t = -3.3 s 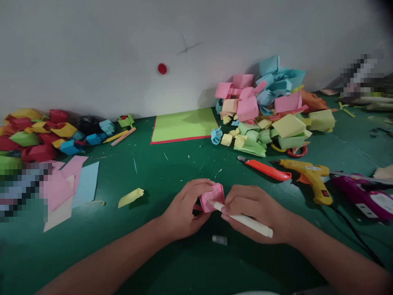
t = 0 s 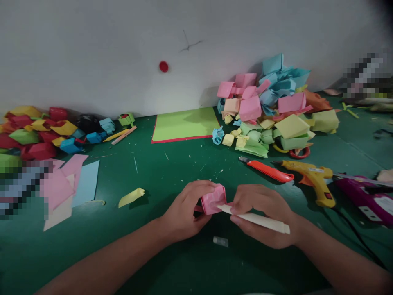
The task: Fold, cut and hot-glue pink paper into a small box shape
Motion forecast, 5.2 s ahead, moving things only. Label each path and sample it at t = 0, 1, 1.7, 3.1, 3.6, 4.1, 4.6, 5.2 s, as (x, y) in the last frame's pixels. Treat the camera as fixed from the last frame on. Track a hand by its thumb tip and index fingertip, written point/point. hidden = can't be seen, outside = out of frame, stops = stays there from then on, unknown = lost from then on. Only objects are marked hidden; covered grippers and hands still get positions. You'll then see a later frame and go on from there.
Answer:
white marker pen: (254, 218) (257, 209) (245, 211) (249, 212) (254, 210) (257, 213) (247, 219) (247, 216)
right hand: (236, 216)/(241, 221) (237, 209)/(240, 207) (230, 212)/(231, 210) (234, 210)/(236, 213) (237, 208)/(239, 209) (238, 210)/(241, 212) (230, 217)/(233, 220) (231, 214)/(233, 217)

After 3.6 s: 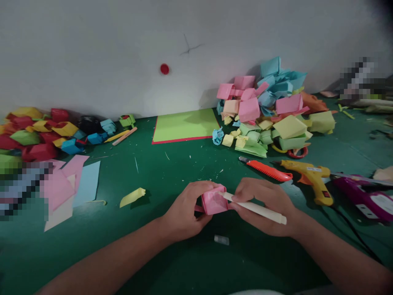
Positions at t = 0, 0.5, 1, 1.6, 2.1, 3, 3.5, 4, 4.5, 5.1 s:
white marker pen: (254, 207) (257, 210) (248, 216) (247, 213) (248, 209) (252, 208) (252, 209) (254, 209) (255, 210) (251, 214)
right hand: (237, 205)/(240, 207) (239, 208)/(241, 209) (231, 214)/(233, 217) (232, 212)/(234, 214) (233, 208)/(235, 210) (235, 207)/(238, 208) (235, 207)/(237, 208) (237, 207)/(240, 210) (238, 207)/(243, 210) (234, 214)/(237, 215)

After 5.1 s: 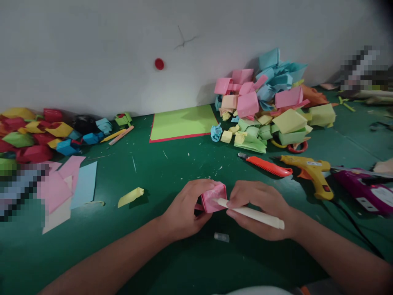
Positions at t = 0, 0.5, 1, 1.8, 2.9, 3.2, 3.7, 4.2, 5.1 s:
right hand: (233, 212)/(236, 213) (229, 211)/(233, 212) (235, 210)/(240, 212) (237, 207)/(240, 210) (235, 214)/(239, 218) (234, 216)/(236, 220) (230, 209)/(234, 212) (231, 210)/(234, 213) (237, 204)/(240, 209)

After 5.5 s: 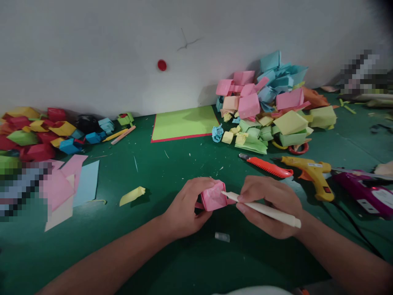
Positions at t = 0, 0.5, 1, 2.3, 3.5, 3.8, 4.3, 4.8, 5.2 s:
white marker pen: (262, 208) (245, 211) (243, 210) (256, 208) (256, 206) (257, 207) (256, 208) (245, 209) (245, 208)
left hand: (208, 206)/(215, 185) (209, 205)/(217, 186) (210, 205)/(217, 186) (209, 204)/(209, 180) (208, 201)/(210, 179) (209, 201)/(210, 179) (208, 203)/(212, 183) (210, 206)/(217, 184) (210, 206)/(218, 185)
right hand: (242, 203)/(244, 206) (229, 209)/(232, 212) (227, 209)/(230, 211) (238, 208)/(240, 207) (237, 203)/(242, 207) (237, 205)/(243, 210) (238, 206)/(241, 209) (230, 209)/(232, 210) (230, 208)/(230, 208)

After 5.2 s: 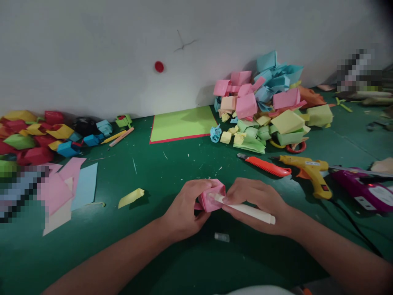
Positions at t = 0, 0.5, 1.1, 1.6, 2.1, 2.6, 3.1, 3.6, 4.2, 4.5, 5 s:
white marker pen: (244, 208) (246, 206) (249, 203) (252, 202) (245, 216) (243, 215) (247, 215) (255, 214) (252, 213) (249, 216) (254, 220)
left hand: (209, 206)/(216, 185) (208, 207)/(214, 185) (207, 206)/(213, 185) (206, 206)/(211, 183) stops
right hand: (229, 208)/(229, 209) (231, 206)/(231, 207) (233, 200)/(234, 201) (234, 199)/(237, 200) (229, 216)/(233, 219) (227, 215)/(232, 218) (231, 216)/(236, 219) (237, 212)/(242, 218) (234, 213)/(239, 217) (233, 216)/(236, 220) (237, 221)/(242, 226)

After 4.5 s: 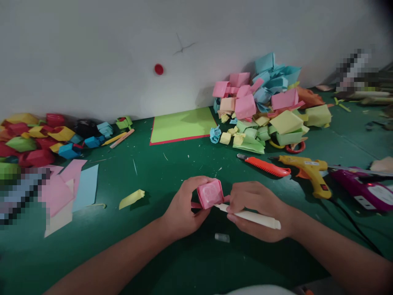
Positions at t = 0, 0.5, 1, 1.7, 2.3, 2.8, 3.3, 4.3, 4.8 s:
white marker pen: (248, 216) (254, 220) (255, 220) (252, 216) (249, 216) (253, 212) (256, 212) (247, 217) (248, 219)

